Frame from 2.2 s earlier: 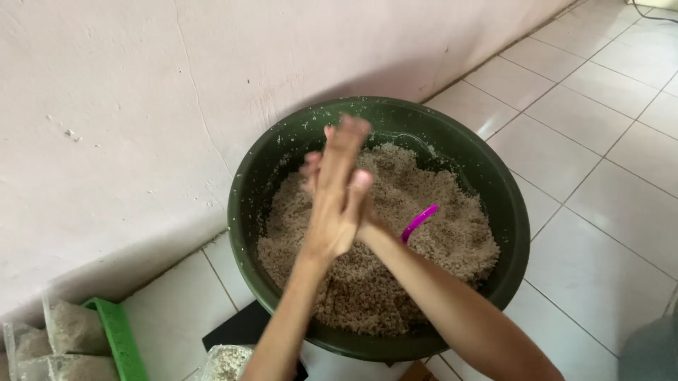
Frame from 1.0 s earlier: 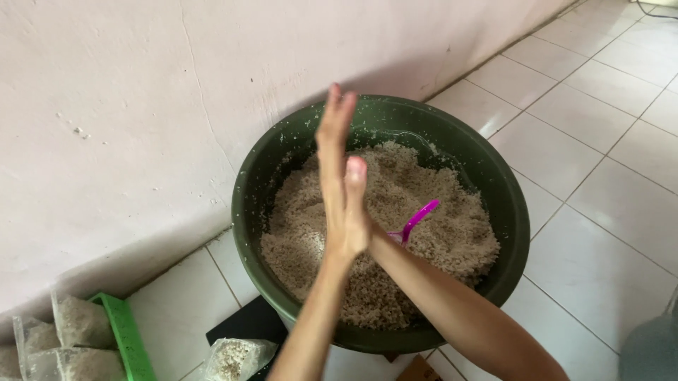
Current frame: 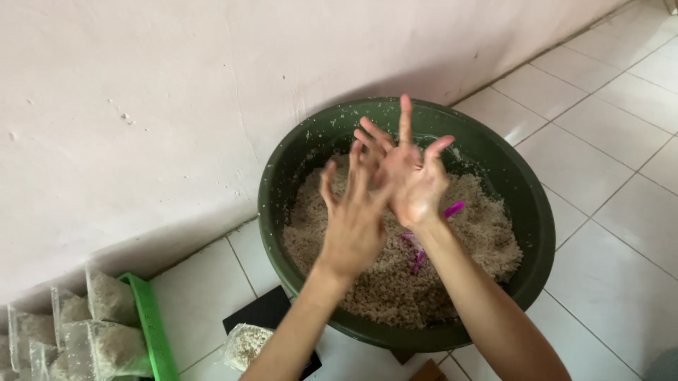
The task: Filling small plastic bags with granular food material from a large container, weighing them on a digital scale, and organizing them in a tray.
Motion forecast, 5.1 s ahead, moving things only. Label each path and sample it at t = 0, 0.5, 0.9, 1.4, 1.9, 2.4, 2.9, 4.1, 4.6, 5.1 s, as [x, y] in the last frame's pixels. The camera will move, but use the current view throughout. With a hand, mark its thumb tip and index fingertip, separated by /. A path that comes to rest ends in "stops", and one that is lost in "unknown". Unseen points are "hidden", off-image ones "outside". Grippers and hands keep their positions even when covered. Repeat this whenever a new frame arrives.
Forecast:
left hand: [370, 206]/[406, 160] [360, 233]/[352, 190] [376, 232]/[359, 180] [373, 239]/[379, 212] [371, 243]/[360, 226] [221, 334]/[216, 316] [199, 360]/[199, 351] [218, 338]/[226, 334] [221, 331]/[233, 318] [231, 320]/[228, 319]
right hand: [461, 138]/[405, 96] [446, 145]/[400, 93] [419, 158]/[386, 108] [413, 161]/[376, 114] [353, 206]/[339, 163] [280, 316]/[273, 308] outside/[278, 317] outside/[266, 319] [241, 372]/[269, 314] outside/[269, 298]

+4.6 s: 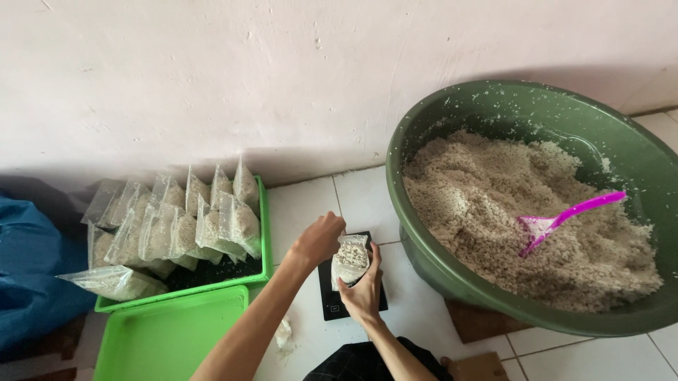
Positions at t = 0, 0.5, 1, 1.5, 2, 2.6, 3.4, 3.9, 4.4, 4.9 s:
small clear zip bag of grains: [351, 261] [356, 267] [357, 259] [359, 259] [359, 263] [359, 264] [377, 245] stops
left hand: [329, 240]/[341, 235] [337, 236]/[336, 235] [338, 234]/[340, 229] [344, 234]/[348, 232] [343, 233]/[342, 233] [337, 232]/[344, 230] [460, 183]/[470, 178] [486, 174]/[497, 162] [485, 176]/[495, 140] [485, 172]/[493, 142]
right hand: [335, 279]/[372, 244] [349, 287]/[379, 230] [347, 281]/[362, 252] [353, 283]/[361, 254] [367, 284]/[374, 248] [385, 280]/[391, 255] [500, 152]/[507, 146] [509, 160]/[513, 169] [495, 164]/[493, 163] [482, 170]/[489, 148]

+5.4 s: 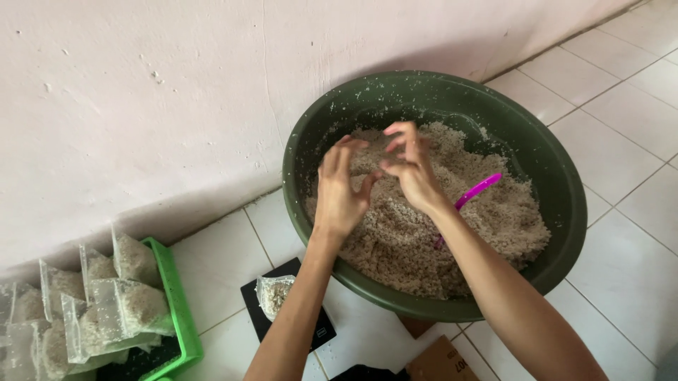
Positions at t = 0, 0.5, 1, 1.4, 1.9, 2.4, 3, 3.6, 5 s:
left hand: [379, 174]/[370, 144] [374, 173]/[360, 140] [363, 156]/[354, 134] [367, 152]/[363, 135] [356, 160]/[354, 127] [348, 160]/[358, 129] [361, 162]/[371, 135] [356, 160]/[365, 134] [360, 164]/[366, 133]
right hand: [379, 160]/[382, 131] [357, 186]/[362, 137] [372, 147]/[380, 125] [369, 151]/[370, 116] [353, 165]/[379, 116] [400, 132]/[415, 103] [408, 164]/[403, 125] [363, 165]/[373, 133] [370, 161]/[389, 122]

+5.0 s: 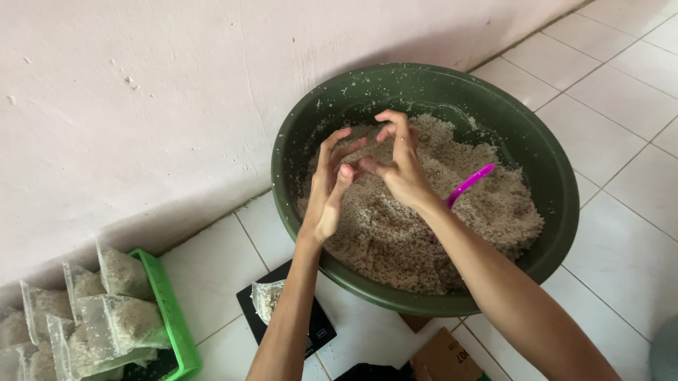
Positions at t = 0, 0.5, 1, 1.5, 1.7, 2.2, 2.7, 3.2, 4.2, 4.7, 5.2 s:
left hand: [346, 164]/[352, 131] [356, 168]/[355, 133] [350, 163]/[352, 129] [336, 160]/[341, 128] [337, 159]/[344, 127] [341, 160]/[345, 127] [338, 159]/[342, 128] [342, 161]/[367, 144] [346, 160]/[361, 135] [346, 160]/[357, 135] [367, 190]/[344, 119]
right hand: [358, 159]/[375, 120] [350, 168]/[366, 129] [387, 154]/[388, 124] [348, 164]/[364, 123] [385, 134]/[390, 122] [355, 173]/[365, 132] [389, 143]/[386, 117] [378, 133]/[390, 110] [390, 149]/[388, 112] [391, 154]/[378, 110] [369, 141]/[387, 116]

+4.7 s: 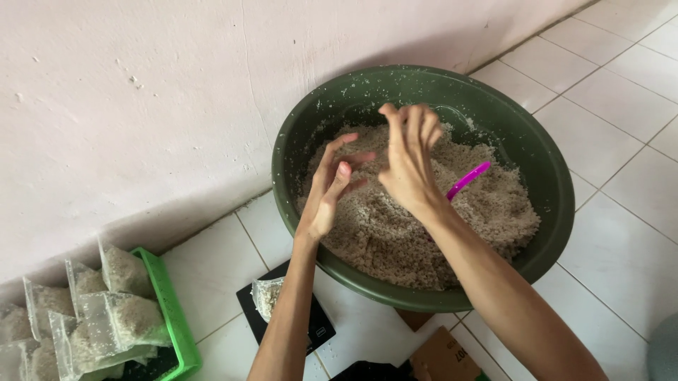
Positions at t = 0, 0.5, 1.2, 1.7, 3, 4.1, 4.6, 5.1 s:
small clear zip bag of grains: [265, 297] [265, 297] [265, 297] [265, 297] [265, 297] [265, 297] [265, 297] [274, 319]
left hand: [348, 158]/[359, 134] [369, 188]/[346, 119] [375, 203]/[365, 128] [373, 202]/[355, 134] [367, 162]/[334, 122] [361, 167]/[343, 146] [253, 235]/[253, 214] [252, 314]/[253, 292]
right hand: [392, 153]/[379, 110] [370, 141]/[387, 116] [378, 143]/[378, 129] [358, 153]/[363, 133] [367, 189]/[348, 124] [383, 172]/[362, 154] [321, 242]/[293, 240] [292, 328]/[297, 305]

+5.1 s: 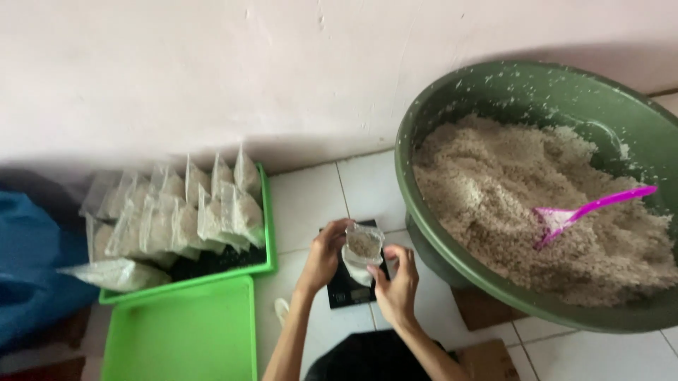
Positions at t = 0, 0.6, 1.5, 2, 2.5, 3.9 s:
small clear zip bag of grains: [361, 254] [340, 247] [338, 261] [336, 257] [341, 259] [342, 262]
left hand: [345, 242]/[352, 225] [331, 249]/[325, 234] [313, 258]/[320, 254] [320, 250]/[321, 248] [329, 258]/[333, 242] [331, 255]/[333, 249]
right hand: [371, 270]/[383, 253] [354, 245]/[354, 233] [365, 244]/[362, 248] [355, 248]/[350, 242] [355, 245]/[347, 242] [353, 251]/[352, 250]

